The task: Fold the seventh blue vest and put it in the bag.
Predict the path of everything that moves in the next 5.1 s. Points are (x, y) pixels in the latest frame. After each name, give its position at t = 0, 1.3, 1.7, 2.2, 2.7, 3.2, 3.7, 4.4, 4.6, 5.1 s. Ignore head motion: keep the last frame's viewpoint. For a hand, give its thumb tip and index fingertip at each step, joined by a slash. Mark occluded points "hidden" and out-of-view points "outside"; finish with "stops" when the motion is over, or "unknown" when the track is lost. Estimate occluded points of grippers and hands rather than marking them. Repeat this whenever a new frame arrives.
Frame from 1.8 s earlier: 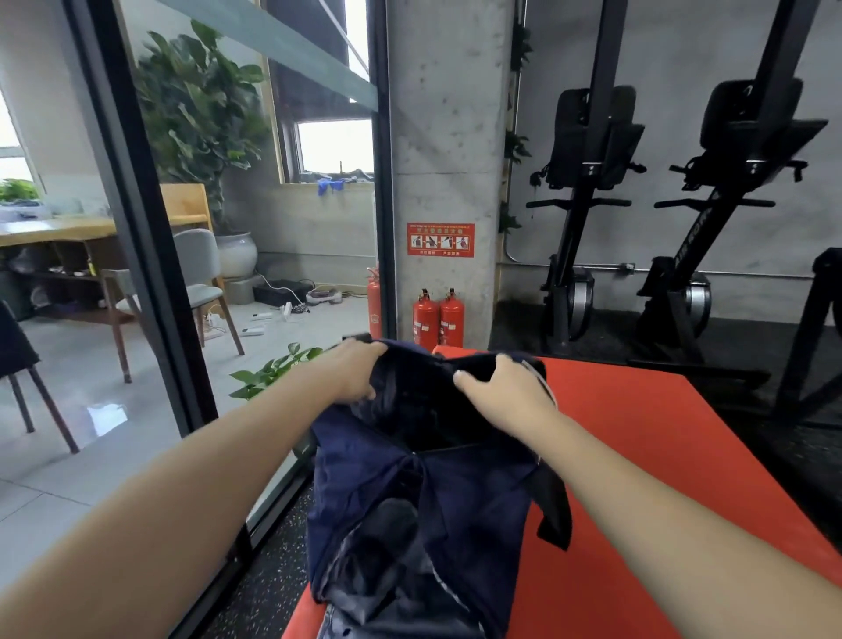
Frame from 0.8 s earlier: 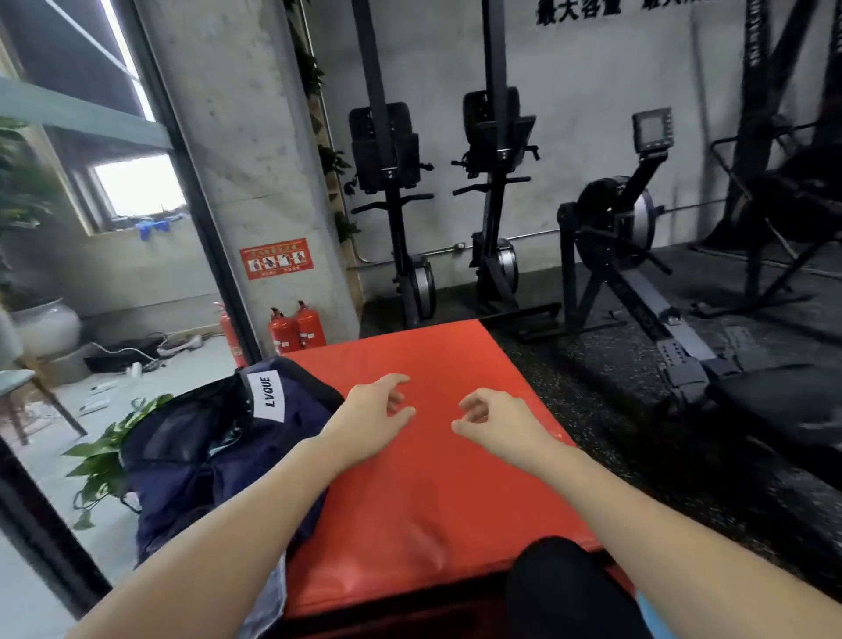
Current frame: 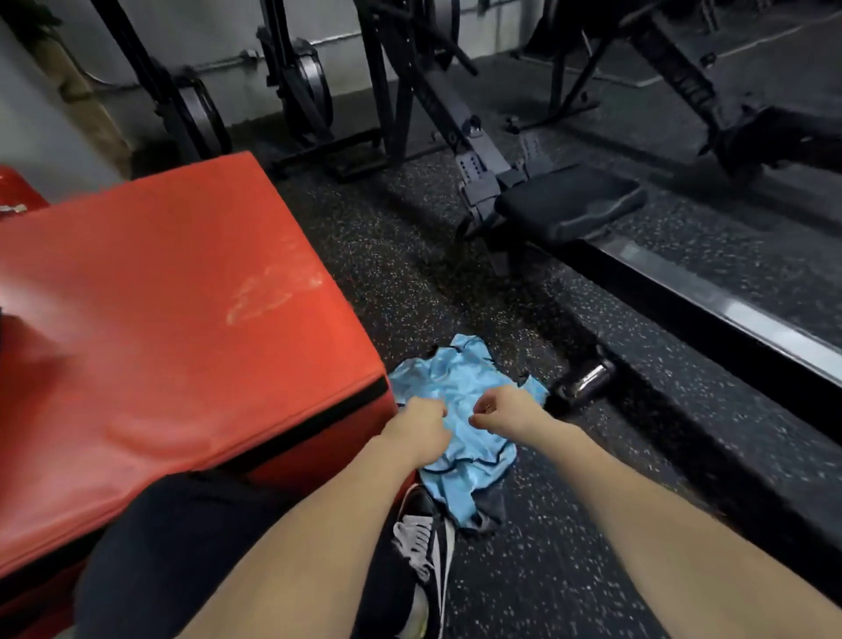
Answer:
light blue vest with black trim: (460, 408) (477, 426) (469, 377) (325, 121) outside (106, 361) (124, 340) (108, 343) (113, 340) (103, 345)
left hand: (447, 431)/(443, 419) (484, 399)/(464, 359) (488, 282)/(451, 243) outside unknown
right hand: (472, 423)/(478, 421) (488, 364)/(499, 385) (483, 178)/(508, 204) outside unknown

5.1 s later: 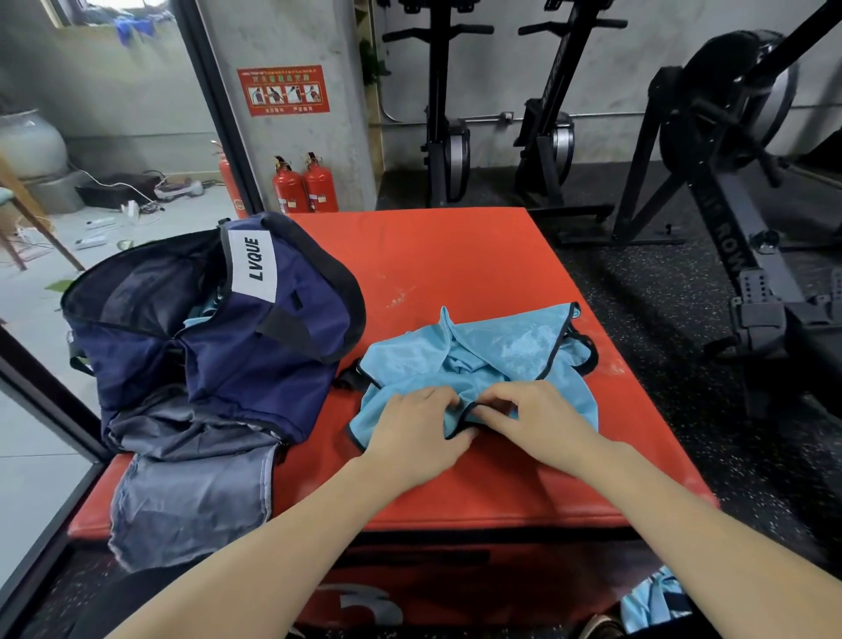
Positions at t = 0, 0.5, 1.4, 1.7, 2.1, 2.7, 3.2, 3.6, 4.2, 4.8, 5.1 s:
light blue vest with black trim: (474, 369) (474, 380) (485, 427) (476, 424) (472, 417) (479, 415) (486, 414) (481, 412) (487, 409) stops
left hand: (474, 421)/(458, 401) (371, 425)/(387, 414) (325, 549)/(375, 510) (383, 463)/(406, 433) (423, 385)/(406, 363) (387, 365)/(398, 344) (344, 361)/(355, 347) (426, 416)/(442, 415) (439, 430)/(438, 436) (432, 405)/(441, 414) (431, 404)/(443, 411)
right hand: (473, 411)/(476, 412) (561, 424)/(552, 416) (645, 491)/(610, 472) (560, 438)/(538, 423) (493, 371)/(495, 356) (529, 334)/(530, 344) (590, 377)/(599, 381) (506, 428)/(503, 425) (473, 440)/(475, 428) (468, 425)/(466, 416) (466, 433)/(459, 410)

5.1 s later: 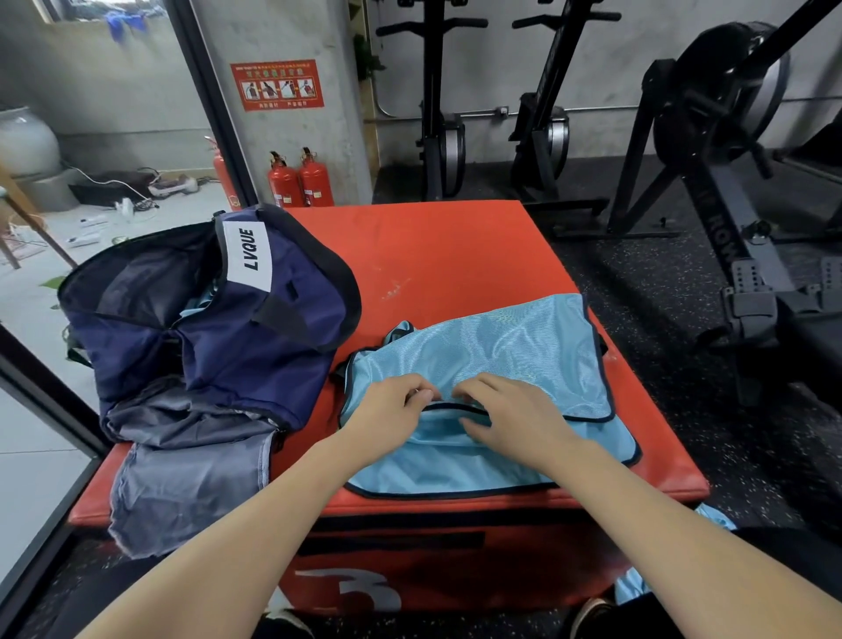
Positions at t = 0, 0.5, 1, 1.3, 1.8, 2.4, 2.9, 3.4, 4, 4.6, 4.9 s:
light blue vest with black trim: (484, 395) (484, 395) (485, 395) (484, 396) (476, 400) (485, 406) (486, 406) (493, 390) (546, 340) (516, 435) (516, 431)
left hand: (426, 391)/(438, 397) (426, 392)/(439, 400) (435, 400)/(442, 406) (448, 411)/(452, 408) (387, 409)/(404, 400) (337, 465)/(368, 461) (372, 507)/(370, 486) (337, 440)/(352, 431) (380, 221)/(403, 214) (425, 463)/(419, 463) (470, 405)/(466, 405)
right hand: (460, 419)/(454, 396) (461, 425)/(456, 402) (457, 414)/(450, 413) (457, 413)/(452, 409) (541, 404)/(525, 396) (654, 461)/(626, 458) (617, 463)/(623, 470) (647, 428)/(629, 421) (795, 121)/(762, 118) (623, 433)/(611, 421) (610, 416)/(603, 404)

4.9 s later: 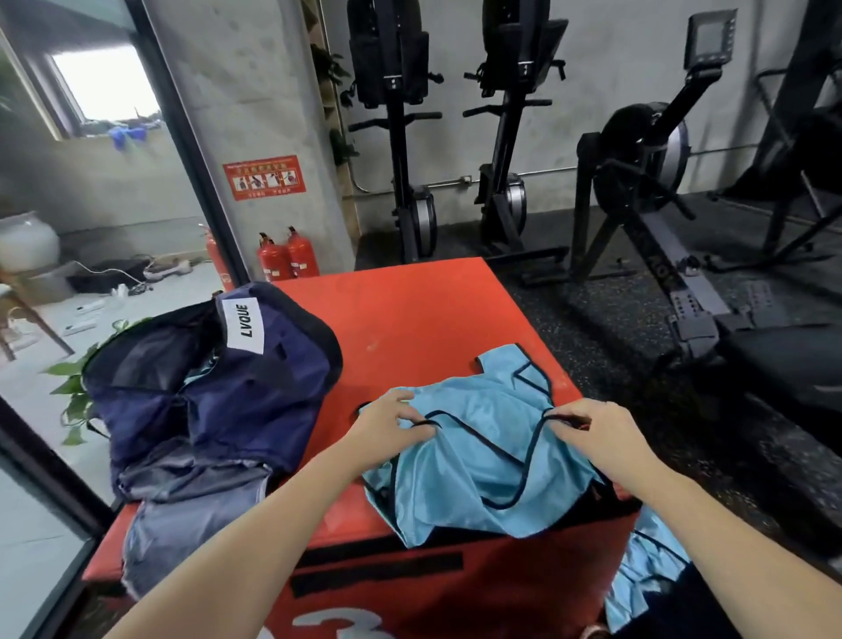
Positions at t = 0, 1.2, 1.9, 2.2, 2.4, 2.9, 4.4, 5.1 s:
light blue vest with black trim: (476, 451) (429, 229) (417, 285) (427, 343) (426, 369) (429, 391) (414, 227) (469, 467)
left hand: (436, 432)/(433, 432) outside (166, 46)/(164, 57) (272, 206)/(275, 187) (278, 266)/(289, 264) (285, 304)/(283, 307) (264, 246)/(282, 235) (349, 535)/(327, 549)
right hand: (552, 429)/(545, 420) outside (600, 34)/(638, 13) (551, 181)/(551, 181) (543, 235)/(537, 232) (551, 265)/(542, 270) (563, 221)/(560, 218) (654, 462)/(658, 476)

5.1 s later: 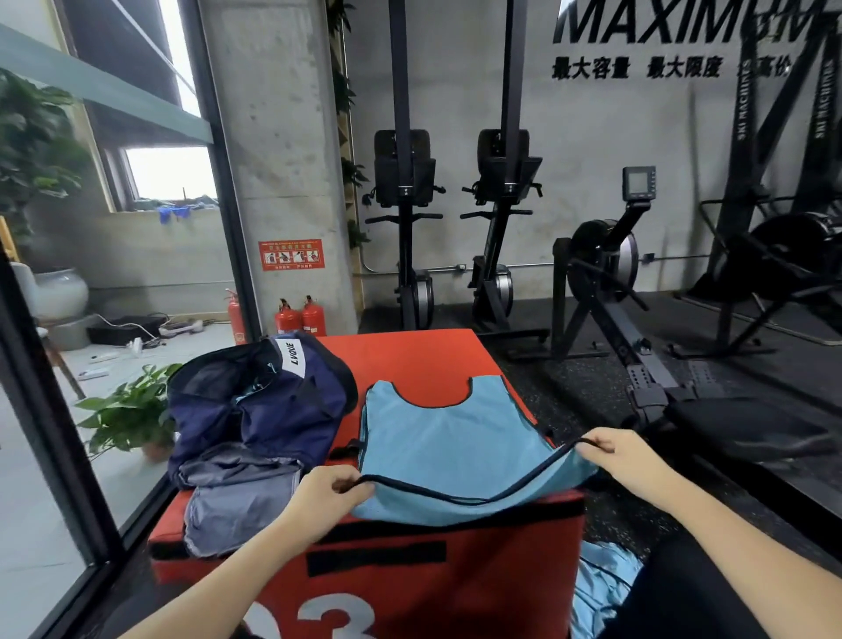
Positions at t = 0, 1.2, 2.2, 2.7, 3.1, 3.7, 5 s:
light blue vest with black trim: (454, 448) (443, 480) (438, 470) (444, 478) (450, 483) (463, 477) (449, 462)
left hand: (373, 485)/(355, 499) (356, 425)/(367, 413) (359, 385)/(358, 378) (358, 412)/(363, 394) (399, 425)/(398, 424) (371, 444)/(366, 443) (359, 414)/(359, 417)
right hand: (578, 452)/(580, 461) (434, 409)/(439, 411) (398, 389)/(390, 386) (399, 409)/(395, 399) (450, 418)/(446, 415) (516, 430)/(513, 425) (503, 404)/(509, 404)

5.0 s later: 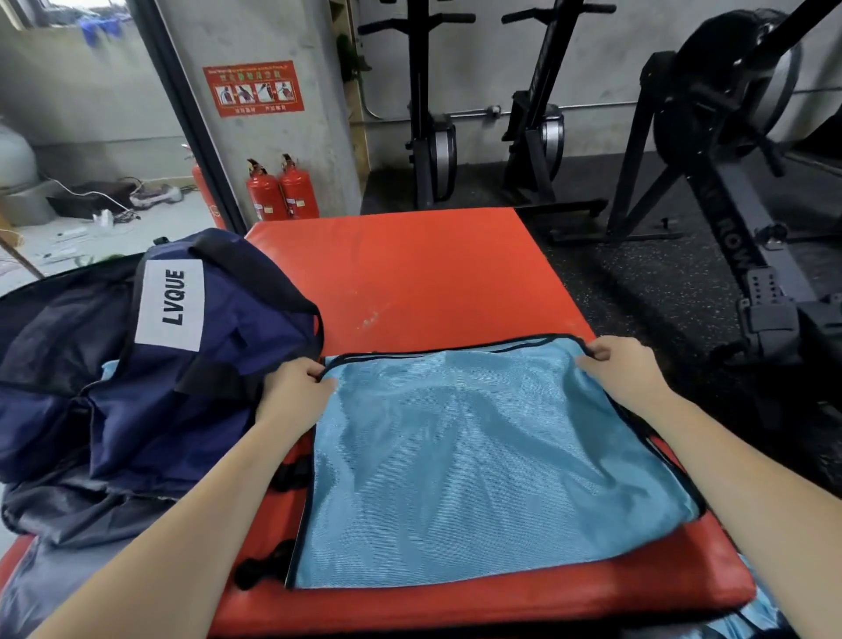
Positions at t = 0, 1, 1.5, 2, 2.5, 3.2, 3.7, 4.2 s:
light blue vest with black trim: (480, 461) (458, 459) (476, 468) (469, 465) (480, 469) (512, 394) (506, 372) (509, 390)
left hand: (330, 379)/(330, 385) (324, 442)/(309, 409) (372, 531)/(348, 455) outside/(398, 617) outside/(372, 559) (423, 405)/(384, 373) (413, 350)/(394, 329) (425, 509)/(405, 444)
right hand: (575, 360)/(582, 356) (564, 453)/(561, 418) (562, 518)/(569, 441) (560, 543)/(557, 463) (560, 546)/(557, 466) (544, 493)/(558, 448) (551, 497)/(556, 470) (539, 505)/(543, 490)

